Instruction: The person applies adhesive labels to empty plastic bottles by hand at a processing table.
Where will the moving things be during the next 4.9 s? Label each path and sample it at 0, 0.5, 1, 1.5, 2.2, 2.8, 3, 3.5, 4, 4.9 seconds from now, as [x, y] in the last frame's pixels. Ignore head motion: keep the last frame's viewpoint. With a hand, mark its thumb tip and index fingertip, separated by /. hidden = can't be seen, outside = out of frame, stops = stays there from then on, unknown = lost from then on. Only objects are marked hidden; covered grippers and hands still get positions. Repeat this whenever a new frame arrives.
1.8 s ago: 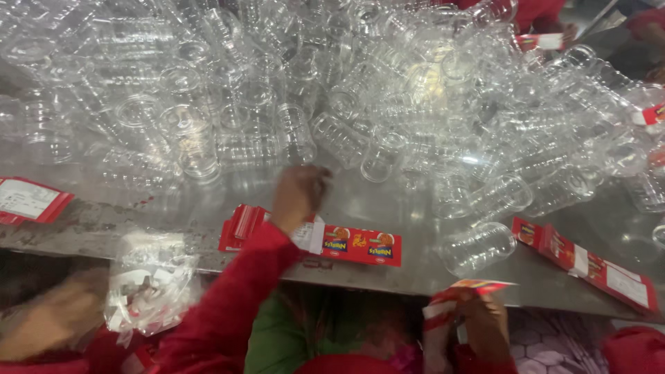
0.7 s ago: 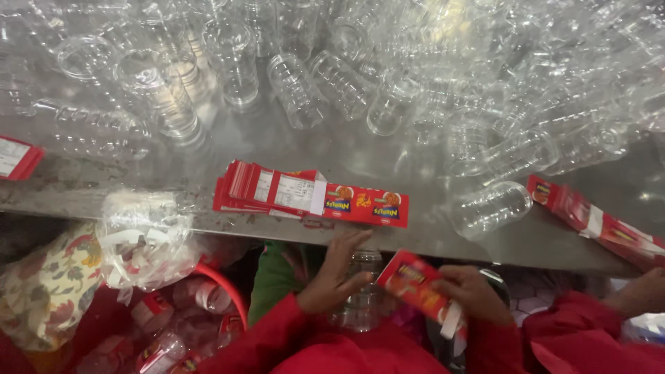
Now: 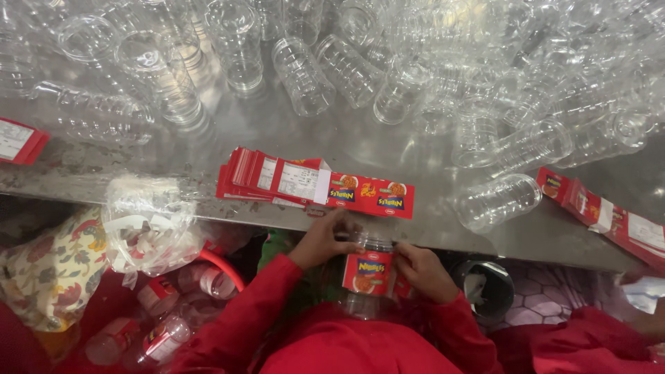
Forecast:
clear plastic bottle: [368, 274] [386, 242] [376, 221] [379, 238] [315, 226] [225, 312] stops
red Nibbles label: [372, 274] [392, 229] [379, 222] [382, 236] [317, 225] [225, 306] stops
red Nibbles label: hidden hidden hidden hidden [432, 249] [375, 289] [356, 265] [368, 248] [344, 206] [389, 273]
left hand: [361, 250]/[349, 237] [340, 210]/[344, 222] [358, 243]/[356, 226] [366, 246]/[355, 239] [301, 233]/[282, 233] [365, 281]/[373, 283] [348, 215]/[359, 210] [363, 229]/[372, 222] [344, 220]/[352, 214] [382, 263]/[383, 251]
right hand: [396, 258]/[394, 252] [387, 265]/[386, 235] [400, 252]/[398, 240] [414, 228]/[430, 202] [448, 238]/[437, 226] [393, 278]/[384, 276] [379, 286]/[363, 275] [400, 247]/[393, 246] [477, 285]/[481, 281] [410, 251]/[417, 228]

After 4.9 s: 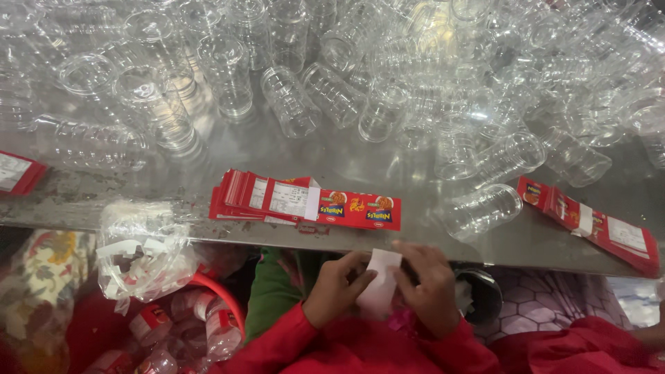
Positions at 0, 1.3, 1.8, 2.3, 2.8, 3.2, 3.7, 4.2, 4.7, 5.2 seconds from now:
clear plastic bottle: [290, 102] [290, 102] [290, 102] [290, 102] [290, 102] [290, 102] [298, 134] [335, 177] [364, 288] [364, 292]
red Nibbles label: [379, 285] [335, 257] [362, 281] [357, 268] [422, 307] [426, 289] [529, 278] [474, 274] [393, 309] [367, 291]
left hand: [372, 275]/[373, 263] [294, 221]/[291, 216] [363, 280]/[364, 258] [351, 265]/[353, 246] [414, 302]/[424, 285] [386, 206]/[390, 199] [320, 121]/[300, 110] [320, 142]/[315, 143] [360, 283]/[354, 274] [352, 270]/[347, 268]
right hand: [399, 261]/[403, 238] [371, 299]/[366, 295] [394, 259]/[393, 251] [416, 258]/[418, 259] [449, 282]/[450, 276] [434, 275]/[425, 271] [532, 271]/[525, 267] [489, 264]/[488, 258] [398, 298]/[407, 297] [392, 278]/[396, 279]

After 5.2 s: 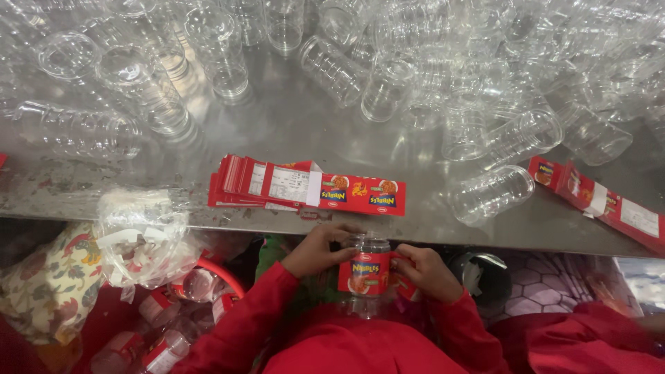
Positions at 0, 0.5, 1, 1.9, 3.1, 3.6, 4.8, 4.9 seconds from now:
clear plastic bottle: [367, 275] [370, 267] [365, 200] [384, 249] [395, 251] [394, 276] [388, 271] [383, 260]
red Nibbles label: [370, 274] [376, 248] [370, 220] [381, 247] [387, 247] [403, 272] [388, 264] [384, 255]
left hand: [355, 254]/[350, 252] [366, 225]/[361, 226] [347, 220]/[344, 201] [359, 241]/[357, 214] [374, 254]/[366, 248] [384, 296]/[393, 282] [368, 285]/[360, 274] [366, 274]/[359, 265]
right hand: [395, 261]/[399, 262] [391, 281]/[381, 224] [404, 257]/[396, 243] [414, 252]/[403, 253] [403, 287]/[412, 243] [426, 242]/[393, 215] [434, 227]/[383, 215] [429, 232]/[405, 213]

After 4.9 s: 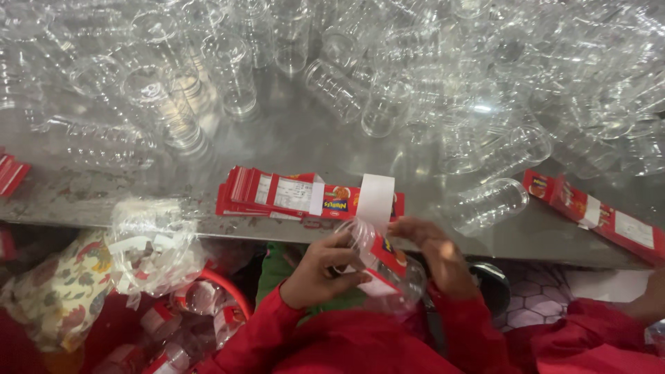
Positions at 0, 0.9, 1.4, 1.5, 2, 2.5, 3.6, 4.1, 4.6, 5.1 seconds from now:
clear plastic bottle: [382, 268] [364, 268] hidden hidden hidden hidden hidden hidden hidden hidden
red Nibbles label: [375, 203] [375, 203] [373, 237] [375, 232] [384, 268] [382, 296] [351, 267] [385, 294] [375, 281] [394, 289]
left hand: [366, 284]/[360, 275] [361, 265]/[354, 228] [296, 295]/[291, 274] [321, 303]/[317, 287] [378, 281]/[379, 269] [368, 282]/[364, 274] [306, 236]/[302, 230] [371, 290]/[369, 275] [361, 277]/[363, 256] [374, 279]/[388, 265]
right hand: [428, 243]/[405, 224] [387, 242]/[405, 235] [375, 250]/[374, 243] [374, 252]/[373, 248] [388, 286]/[385, 243] [386, 269]/[387, 255] [376, 293]/[375, 298] [387, 269]/[390, 264] [408, 268]/[402, 265] [465, 288]/[468, 275]

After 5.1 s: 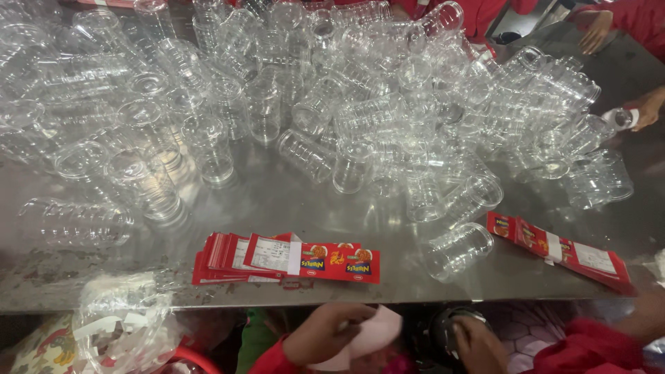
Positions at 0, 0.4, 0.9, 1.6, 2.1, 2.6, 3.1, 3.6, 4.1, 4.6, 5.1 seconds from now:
clear plastic bottle: [306, 156] [306, 156] [305, 155] [265, 180] [310, 214] [340, 334] [343, 337] [346, 321] [345, 274] [344, 308] hidden
red Nibbles label: [369, 335] [411, 340] [461, 300] [481, 312] [452, 314] [382, 351] [352, 337] [346, 298] [355, 280] [352, 309] hidden
left hand: [359, 329]/[372, 313] [411, 326]/[426, 303] [341, 186]/[329, 155] [288, 175]/[241, 155] [295, 206]/[296, 206] [348, 340]/[346, 318] [334, 315]/[323, 315] [332, 280]/[332, 289] [331, 294]/[328, 270] [340, 312]/[336, 292] [243, 323]/[230, 312]
right hand: [453, 330]/[455, 315] [415, 330]/[410, 323] [469, 309]/[462, 305] [496, 308]/[496, 299] [466, 301]/[459, 297] [390, 339]/[396, 340] [375, 321]/[376, 322] [357, 340]/[354, 304] [381, 323]/[373, 298] [361, 300]/[373, 298] [395, 300]/[397, 288]

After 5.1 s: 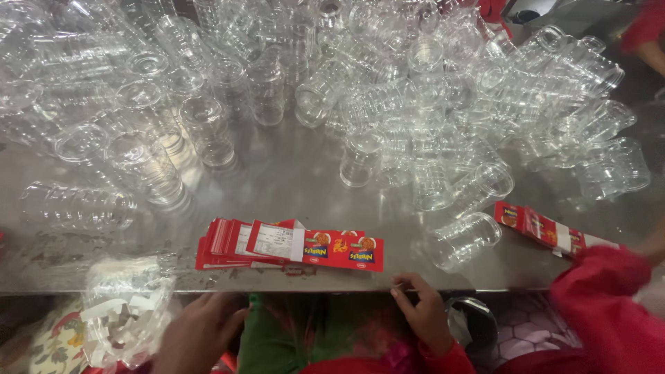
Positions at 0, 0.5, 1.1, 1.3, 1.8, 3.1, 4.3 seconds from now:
red Nibbles label: [315, 246] [312, 249] [315, 249] [330, 247] [405, 275] [367, 333] [358, 305]
left hand: [243, 314]/[230, 303] [334, 264]/[337, 254] [339, 253]/[332, 252] [343, 253]/[340, 250] [397, 294]/[383, 297] [364, 318]/[371, 307] [348, 290]/[341, 293]
right hand: [395, 290]/[398, 278] [383, 311]/[382, 293] [381, 317]/[378, 299] [378, 321]/[375, 302] [404, 317]/[403, 284] [381, 304]/[376, 301] [367, 305]/[363, 308]

